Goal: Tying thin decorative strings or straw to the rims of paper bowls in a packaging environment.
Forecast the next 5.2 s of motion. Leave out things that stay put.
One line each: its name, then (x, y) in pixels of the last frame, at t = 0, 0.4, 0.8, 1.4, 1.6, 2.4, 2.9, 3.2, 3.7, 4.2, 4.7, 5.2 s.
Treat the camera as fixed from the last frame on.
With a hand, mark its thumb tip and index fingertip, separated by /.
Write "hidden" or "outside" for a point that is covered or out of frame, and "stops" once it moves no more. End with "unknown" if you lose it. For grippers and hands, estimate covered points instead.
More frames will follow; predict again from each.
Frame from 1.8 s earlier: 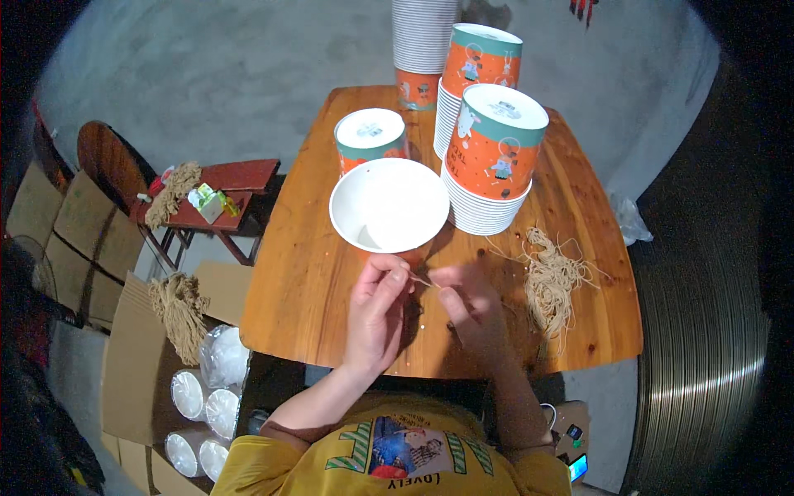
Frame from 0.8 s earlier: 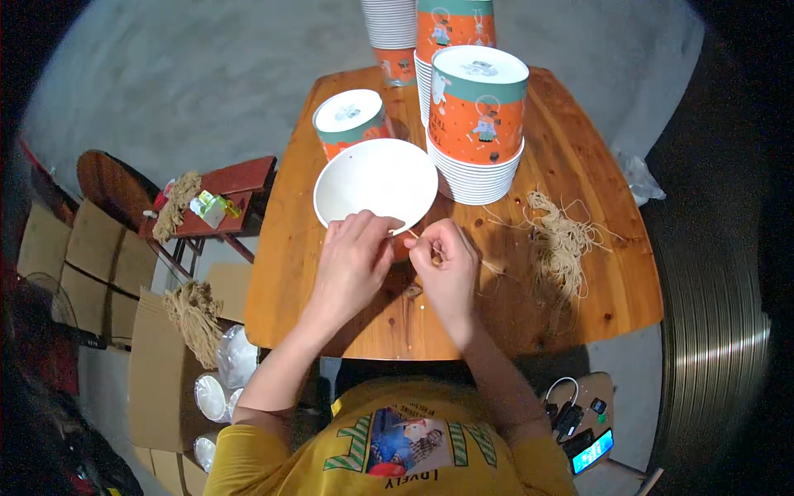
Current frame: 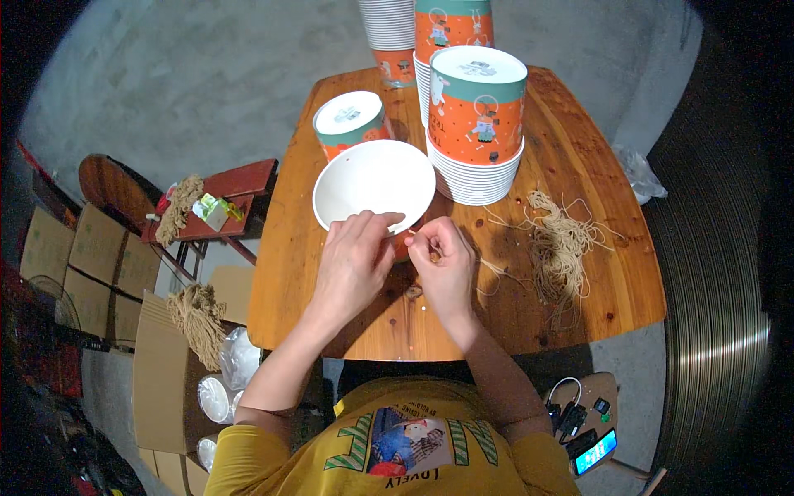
thin tan string: (414, 234) (416, 231) (413, 236) (420, 236) (421, 243) (421, 216) (429, 249) (438, 247) (436, 237) (421, 236) (437, 248) (437, 248)
left hand: (389, 245)/(396, 222) (390, 247)/(402, 218) (393, 237)/(399, 212) (404, 215)/(398, 218) (411, 207)/(406, 205) (418, 230)/(420, 210) (424, 223)/(429, 219) (432, 229)/(436, 230) (433, 227)/(436, 231) (434, 227)/(440, 225) (434, 222)/(436, 222) (438, 230)/(439, 230)
right hand: (415, 239)/(425, 241) (417, 238)/(425, 239) (417, 238)/(425, 239) (424, 230)/(427, 231) (419, 221)/(419, 215) (422, 216)/(422, 219) (423, 214)/(422, 207) (438, 196)/(432, 191) (444, 240)/(449, 238) (416, 245)/(423, 241) (454, 226)/(455, 217) (448, 230)/(449, 224)

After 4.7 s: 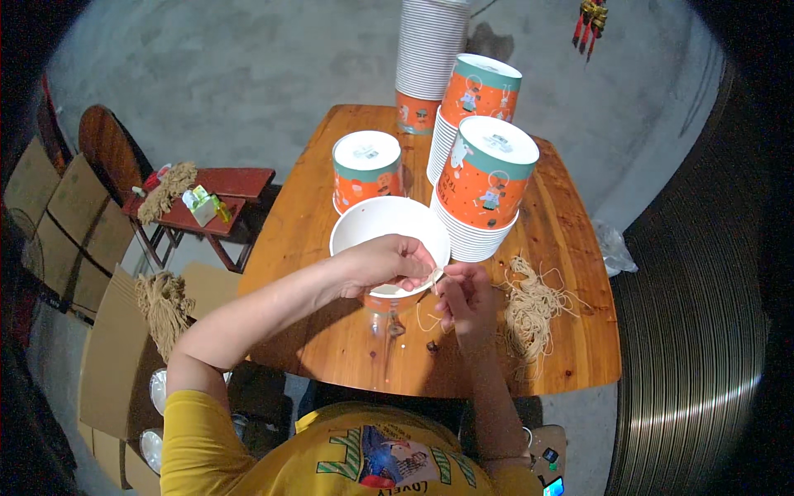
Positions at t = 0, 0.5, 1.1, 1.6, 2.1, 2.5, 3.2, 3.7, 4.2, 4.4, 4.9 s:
left hand: (431, 271)/(431, 271) (433, 278)/(433, 279) (428, 278)/(432, 273) (430, 283)/(432, 280) (431, 284)/(430, 284) (430, 268)/(432, 267) (425, 283)/(434, 264) (426, 283)/(444, 256) (429, 278)/(432, 265) (435, 280)/(431, 274) (422, 279)/(422, 273)
right hand: (449, 277)/(449, 269) (442, 281)/(444, 275) (431, 287)/(442, 279) (432, 295)/(442, 296) (427, 298)/(436, 299) (428, 289)/(431, 288) (435, 290)/(439, 279) (443, 278)/(441, 277) stops

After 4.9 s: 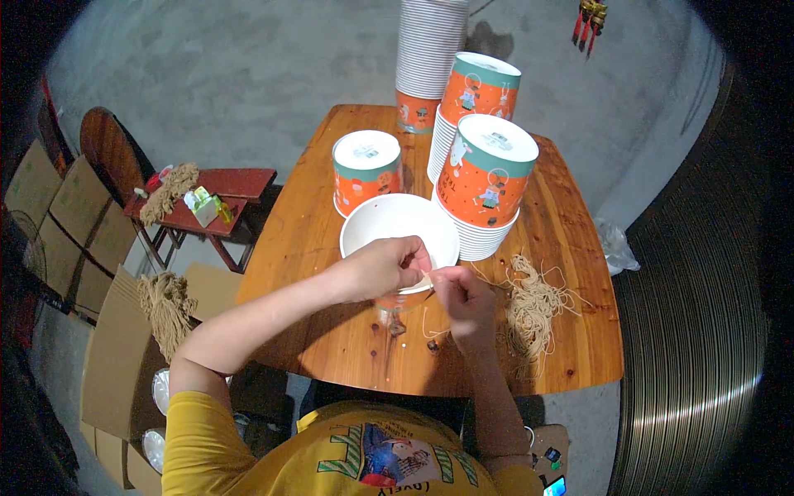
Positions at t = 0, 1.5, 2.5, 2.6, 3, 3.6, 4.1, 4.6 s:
left hand: (421, 278)/(421, 272) (422, 289)/(428, 283) (421, 283)/(430, 279) (421, 284)/(431, 278) (428, 295)/(434, 278) (429, 282)/(422, 277) (423, 278)/(423, 274) (421, 281)/(438, 256)
right hand: (441, 279)/(437, 280) (455, 270)/(446, 276) (443, 281)/(442, 287) stops

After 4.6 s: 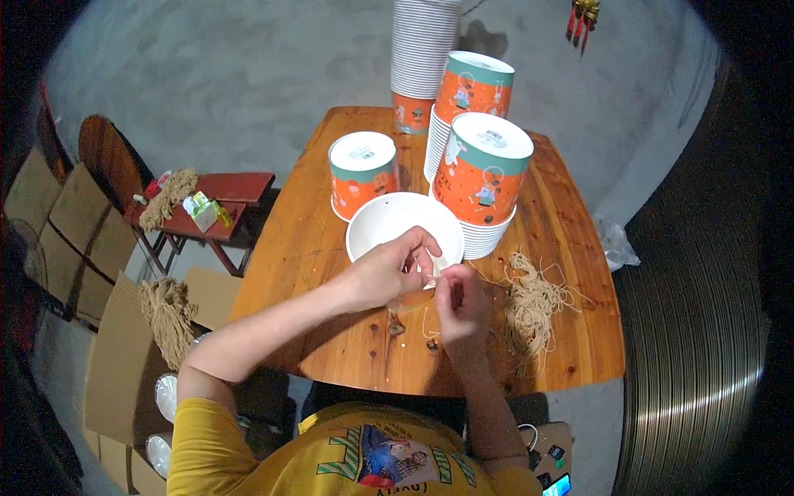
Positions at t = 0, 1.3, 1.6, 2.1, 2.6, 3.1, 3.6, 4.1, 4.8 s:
orange paper bowl with white interior: (404, 243) (408, 245) (406, 244) (411, 245) (410, 243) (409, 241) (410, 241) (418, 257) (415, 258)
thin tan string: (431, 294) (433, 291) (435, 290) (437, 293) (438, 295) (435, 291) (431, 295) (421, 276) (415, 264)
left hand: (419, 280)/(436, 256) (430, 280)/(436, 262) (435, 284)/(434, 269) (423, 275)/(419, 275) (422, 268)/(417, 268) (427, 270)/(419, 272) (422, 273)/(419, 270) (400, 296)/(396, 292) (396, 305)/(392, 298)
right hand: (442, 282)/(446, 280) (444, 282)/(445, 283) (447, 282)/(446, 281) (446, 290)/(450, 290) (447, 298)/(451, 301) (440, 294)/(440, 295) (440, 303)/(435, 308) (434, 261)/(433, 257) (431, 243)/(436, 245)

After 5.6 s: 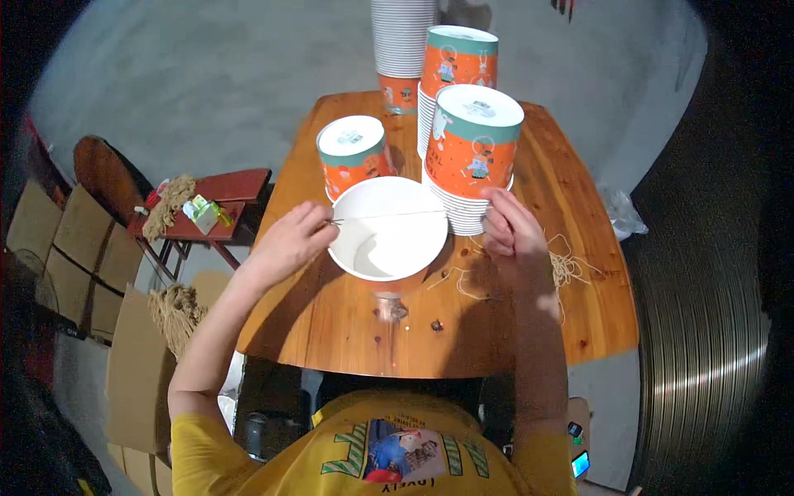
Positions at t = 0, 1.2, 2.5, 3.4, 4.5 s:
orange paper bowl with white interior: (387, 233) (382, 231) (361, 226) stops
thin tan string: (434, 212) (460, 281) (421, 233) stops
left hand: (321, 242)/(330, 233) (440, 246)/(437, 240) (400, 277)/(403, 261) (391, 272)/(388, 263) (391, 263)/(395, 239)
right hand: (495, 196)/(480, 195) (460, 246)/(452, 231) (415, 276)/(422, 273) (406, 274)/(408, 273) (406, 256)/(413, 253)

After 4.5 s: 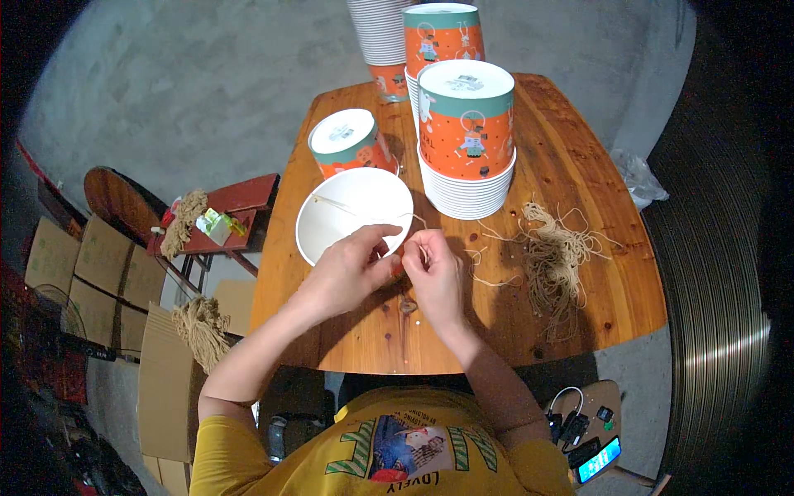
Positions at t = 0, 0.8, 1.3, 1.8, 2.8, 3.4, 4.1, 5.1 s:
orange paper bowl with white interior: (355, 222) (356, 224) (360, 222) (367, 223) (381, 225) stops
thin tan string: (416, 218) (407, 217) (398, 213) (422, 216) (440, 224) (421, 249) (430, 244) (431, 244)
left hand: (390, 257)/(393, 232) (381, 226)/(375, 228) (405, 239)/(407, 212) (414, 231)/(415, 224) (434, 242)/(433, 245) (434, 241)/(437, 240) (428, 248)/(427, 231) (421, 247)/(415, 247)
right hand: (407, 248)/(414, 245) (422, 244)/(425, 238) (406, 227)/(404, 229) (444, 230)/(447, 224) (451, 231)/(453, 224) (429, 256)/(433, 256) (438, 250)/(438, 241) (433, 250)/(439, 251)

